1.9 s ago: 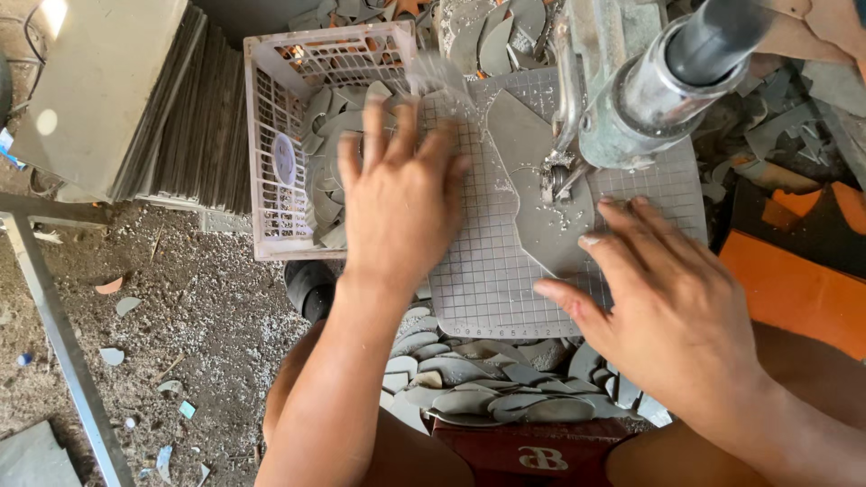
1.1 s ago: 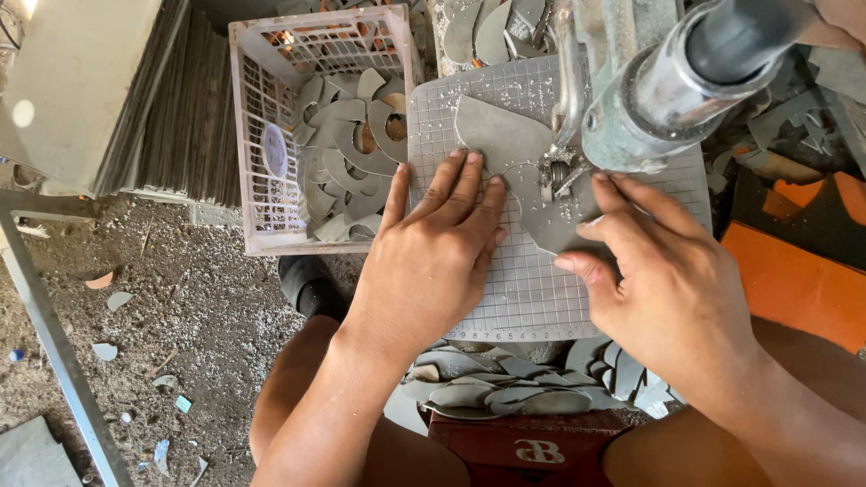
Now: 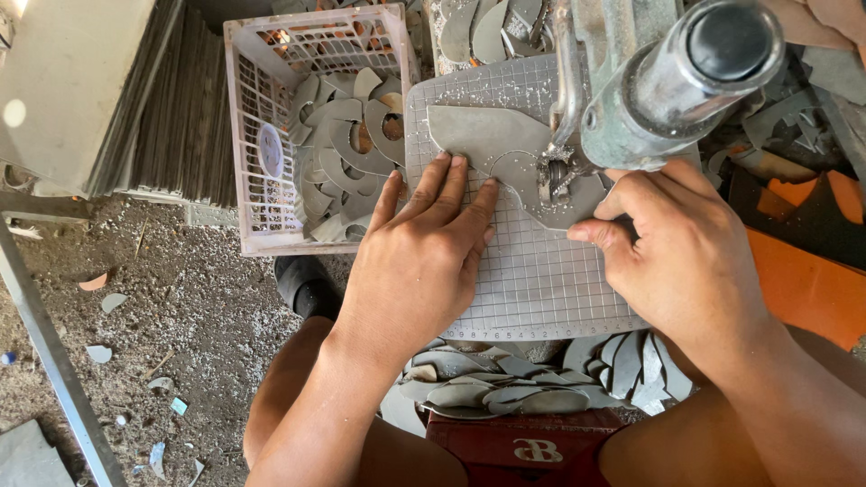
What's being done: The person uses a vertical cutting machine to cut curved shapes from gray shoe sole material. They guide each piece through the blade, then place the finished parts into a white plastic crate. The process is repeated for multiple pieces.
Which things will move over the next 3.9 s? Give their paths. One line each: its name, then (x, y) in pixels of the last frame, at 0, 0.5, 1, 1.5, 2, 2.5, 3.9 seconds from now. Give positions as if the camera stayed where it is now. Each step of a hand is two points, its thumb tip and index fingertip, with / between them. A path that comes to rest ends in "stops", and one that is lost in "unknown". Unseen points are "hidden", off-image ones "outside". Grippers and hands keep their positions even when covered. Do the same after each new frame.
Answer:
gray sole piece: (514, 146) (507, 142) (502, 139) (497, 137) (489, 130) (475, 67) hidden
left hand: (476, 236)/(488, 182) (476, 237)/(489, 182) (466, 238)/(483, 186) (463, 235)/(481, 191) (461, 235)/(478, 185) (416, 150)/(372, 103) (288, 212)/(274, 205)
right hand: (577, 227)/(598, 180) (600, 211)/(603, 206) (593, 197)/(596, 193) (592, 187)/(592, 180) (596, 171)/(592, 169) (616, 146)/(620, 110) (504, 341)/(509, 344)

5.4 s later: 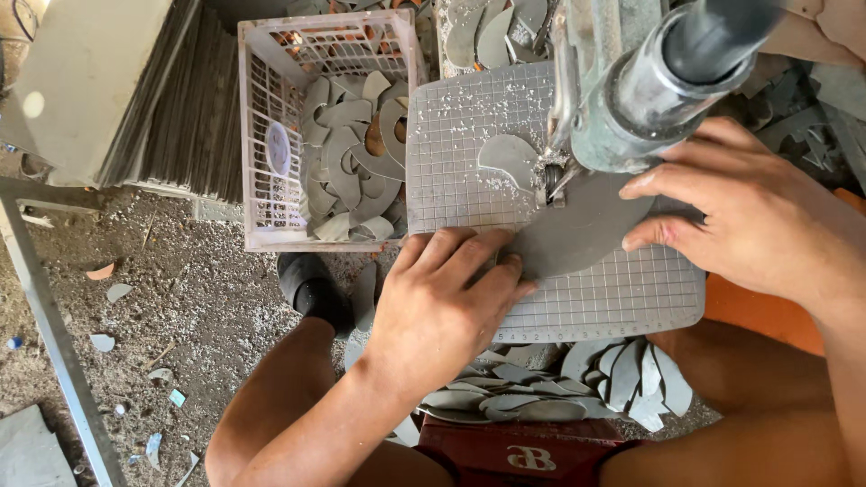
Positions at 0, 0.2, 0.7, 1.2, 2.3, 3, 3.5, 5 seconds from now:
gray sole piece: (575, 227) (573, 226) (574, 228) (570, 229) (566, 224) (572, 226) (566, 229) (555, 236)
left hand: (525, 292)/(506, 272) (525, 286)/(506, 268) (514, 280)/(500, 263) (493, 258)/(484, 237) (486, 198)/(452, 170) (527, 283)/(503, 232) (554, 285)/(507, 217) (519, 218)/(517, 144)
right hand: (654, 234)/(638, 191) (645, 230)/(632, 181) (643, 233)/(635, 189) (628, 250)/(631, 201) (581, 269)/(630, 235) (644, 283)/(629, 240) (638, 287)/(634, 258) (542, 292)/(577, 261)

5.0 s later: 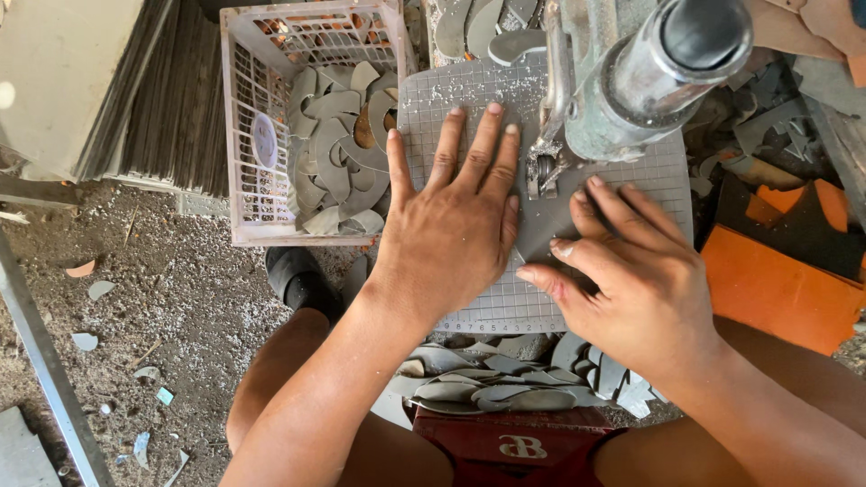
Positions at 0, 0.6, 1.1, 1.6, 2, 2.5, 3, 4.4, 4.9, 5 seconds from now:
gray sole piece: (544, 219) (536, 215) (536, 200) (533, 195) (532, 190) (527, 182) (524, 176) (334, 67) hidden hidden
left hand: (509, 202)/(506, 127) (513, 182)/(497, 121) (551, 246)/(509, 217) (535, 231)/(506, 200) (527, 223)/(507, 185) (520, 211)/(509, 170) (520, 198)/(509, 157) (326, 104)/(273, 96) (239, 165)/(232, 160) (244, 170)/(232, 172)
right hand: (531, 276)/(566, 244) (534, 273)/(569, 224) (580, 210)/(572, 165) (575, 201)/(585, 170) (572, 196)/(582, 165) (574, 187)/(585, 164) (575, 181)/(591, 164) (723, 119)/(743, 85) (484, 323)/(488, 311) (482, 317)/(484, 299)

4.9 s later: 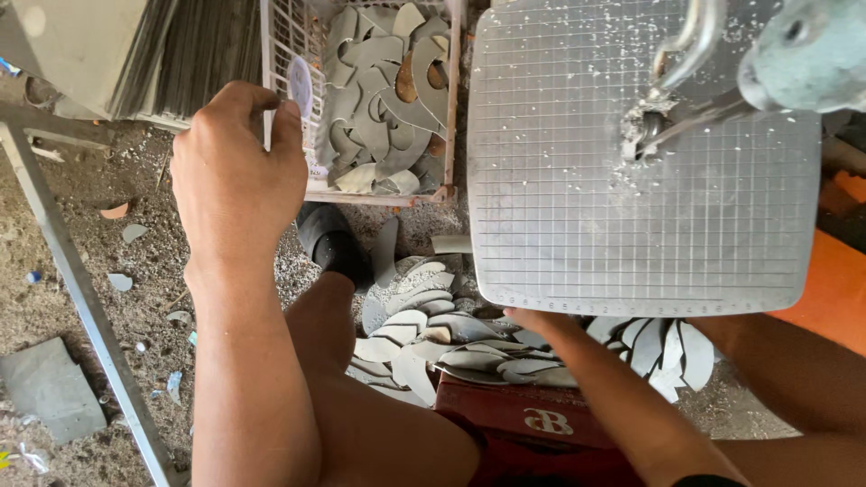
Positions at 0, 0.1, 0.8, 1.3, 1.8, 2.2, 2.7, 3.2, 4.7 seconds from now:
gray sole piece: hidden hidden hidden (572, 395) (609, 215) (610, 199) (611, 183) (612, 181) (657, 173)
left hand: (286, 106)/(277, 100) (291, 112)/(276, 114) (307, 137)/(282, 135) (346, 121)/(316, 118) (555, 263)/(549, 219) (565, 240)/(534, 184) (564, 211)/(550, 139) (563, 208)/(548, 138) (650, 206)/(596, 186)
right hand: (507, 299)/(512, 288) (505, 293)/(508, 275) (526, 294)/(517, 277) (637, 386)/(599, 328) (688, 291)/(656, 274) (689, 252)/(675, 222) (671, 241)/(658, 210) (675, 230)/(663, 201) (721, 112)/(751, 71)

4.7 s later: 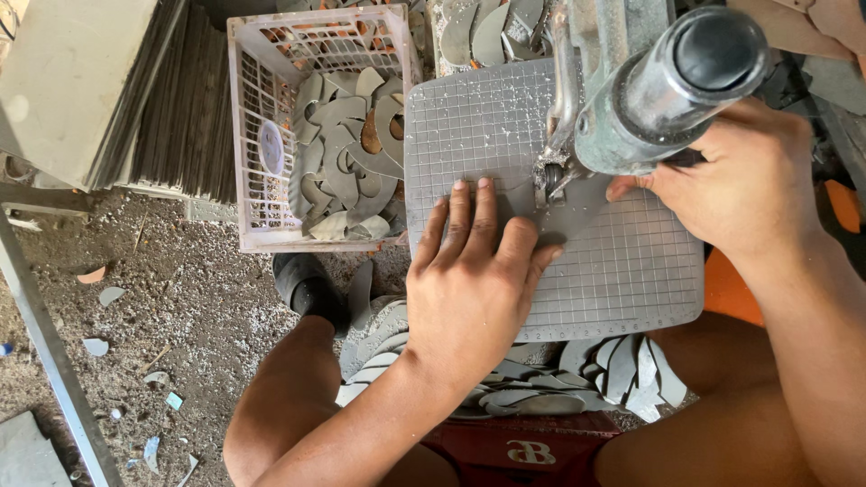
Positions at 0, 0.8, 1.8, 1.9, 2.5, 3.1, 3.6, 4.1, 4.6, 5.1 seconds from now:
gray sole piece: (562, 216) (531, 218) (546, 205) (545, 199) (538, 174) (533, 180) (526, 168) (518, 159) (510, 150) (504, 143)
left hand: (558, 246)/(511, 231) (483, 279)/(482, 235) (550, 292)/(517, 266) (559, 290)/(522, 265) (584, 278)/(544, 259) (502, 255)/(506, 198) (502, 251)/(505, 198) (492, 249)/(502, 197) (489, 247)/(500, 195) (485, 245)/(496, 195)
right hand: (608, 161)/(622, 130) (584, 225)/(597, 202) (591, 215)/(599, 181) (592, 210)/(597, 181) (596, 190)/(588, 167) (541, 287)/(587, 264) (557, 266)/(590, 247) (568, 246)/(591, 188) (577, 231)/(593, 179) (594, 209)/(603, 198)

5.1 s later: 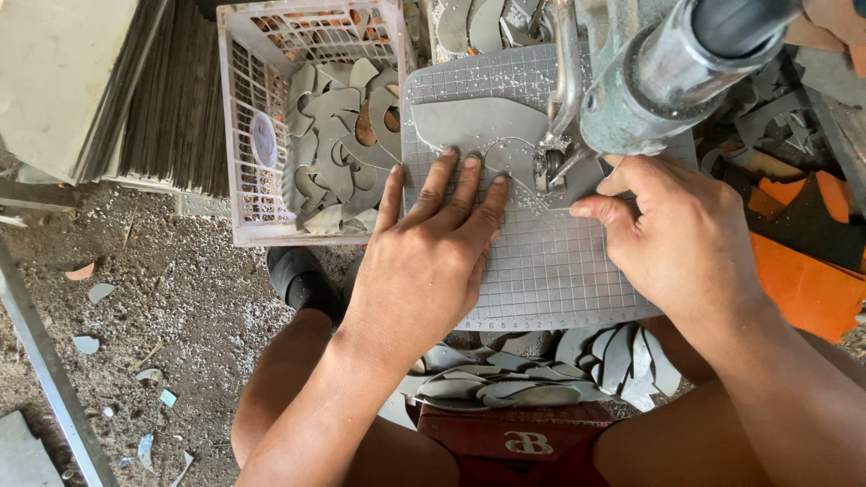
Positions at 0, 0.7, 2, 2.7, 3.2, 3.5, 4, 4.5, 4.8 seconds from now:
gray sole piece: (503, 131) (495, 125) (341, 159) stops
gray sole piece: hidden hidden hidden hidden (552, 423) (590, 303) (722, 208) (601, 269) (533, 238)
left hand: (487, 234)/(497, 183) (466, 235)/(495, 180) (312, 154)/(236, 112) (258, 203)/(239, 195) (331, 204)/(310, 183) (483, 293)/(480, 249) (511, 284)/(515, 232) (535, 314)/(528, 266) (494, 278)/(470, 198)
right hand: (597, 197)/(605, 186) (600, 179)/(603, 173) (689, 176)/(718, 158) (497, 312)/(498, 294) (606, 397)/(566, 366) (649, 271)/(622, 237) (608, 304)/(610, 254) (668, 276)/(654, 241) (591, 287)/(598, 252)

